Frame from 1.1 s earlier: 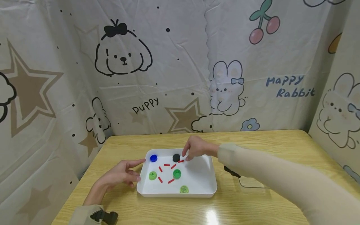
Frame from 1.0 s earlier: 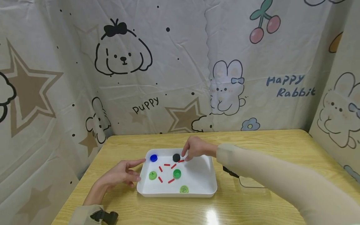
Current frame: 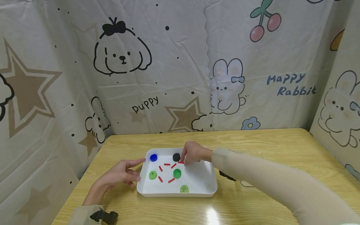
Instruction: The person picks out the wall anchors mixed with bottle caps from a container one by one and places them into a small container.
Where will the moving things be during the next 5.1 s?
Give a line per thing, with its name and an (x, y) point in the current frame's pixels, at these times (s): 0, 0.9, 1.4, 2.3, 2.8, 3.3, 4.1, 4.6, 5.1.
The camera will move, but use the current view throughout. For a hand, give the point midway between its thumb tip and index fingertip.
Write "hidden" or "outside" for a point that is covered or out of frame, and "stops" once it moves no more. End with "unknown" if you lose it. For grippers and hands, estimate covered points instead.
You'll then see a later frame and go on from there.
red wall anchor: (181, 162) (180, 164) (179, 164) (184, 165) (184, 166) (184, 165) (182, 165) (183, 159) (186, 157)

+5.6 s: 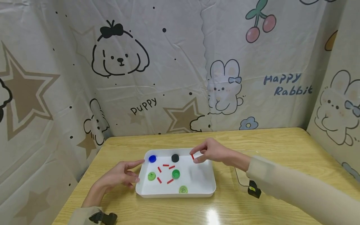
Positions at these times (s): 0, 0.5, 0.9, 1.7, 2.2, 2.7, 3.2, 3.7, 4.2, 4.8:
red wall anchor: (192, 157) (202, 156) (212, 157) (233, 158) (248, 158) (252, 159) (253, 160) (253, 161) (254, 167) (254, 167)
right hand: (191, 157) (201, 157) (210, 157) (230, 157) (244, 157) (249, 159) (250, 160) (250, 160) (248, 159) (220, 160)

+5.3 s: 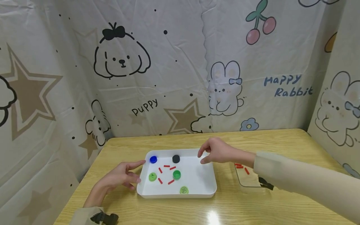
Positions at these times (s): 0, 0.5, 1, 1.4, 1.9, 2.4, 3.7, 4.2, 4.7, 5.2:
red wall anchor: (173, 168) (173, 168) (173, 168) (173, 168) (173, 168) (174, 168) (174, 168) (174, 165) (179, 164) (190, 164)
right hand: (200, 160) (181, 159) (176, 162) (175, 165) (176, 166) (176, 166) (176, 165) (177, 163) (182, 161) (192, 161)

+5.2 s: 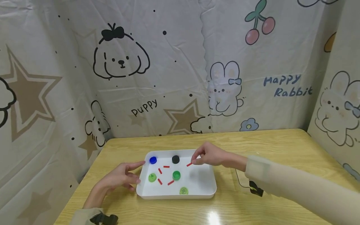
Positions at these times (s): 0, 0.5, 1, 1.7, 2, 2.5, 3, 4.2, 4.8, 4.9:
red wall anchor: (190, 164) (198, 166) (206, 164) (223, 161) (232, 161) (245, 160) (251, 162) (246, 165) stops
right hand: (192, 161) (200, 163) (208, 162) (225, 159) (234, 159) (246, 159) (252, 161) (249, 159) (232, 160) (226, 161)

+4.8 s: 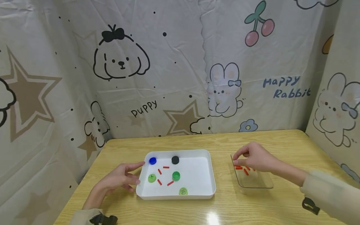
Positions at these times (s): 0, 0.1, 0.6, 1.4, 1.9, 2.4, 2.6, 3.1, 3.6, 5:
right hand: (231, 161) (226, 162) (199, 169) (173, 177) (170, 182) (168, 182) (167, 180) (170, 182) (167, 183) (167, 183)

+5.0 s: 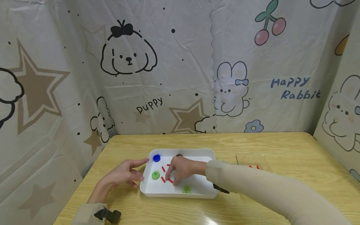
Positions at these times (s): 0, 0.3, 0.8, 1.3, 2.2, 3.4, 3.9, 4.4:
red wall anchor: (170, 181) (170, 179) (170, 176) (171, 172) (185, 165) (225, 163) (244, 163) (254, 165)
right hand: (171, 181) (170, 179) (170, 176) (170, 171) (184, 166) (223, 162) (241, 162) (250, 164)

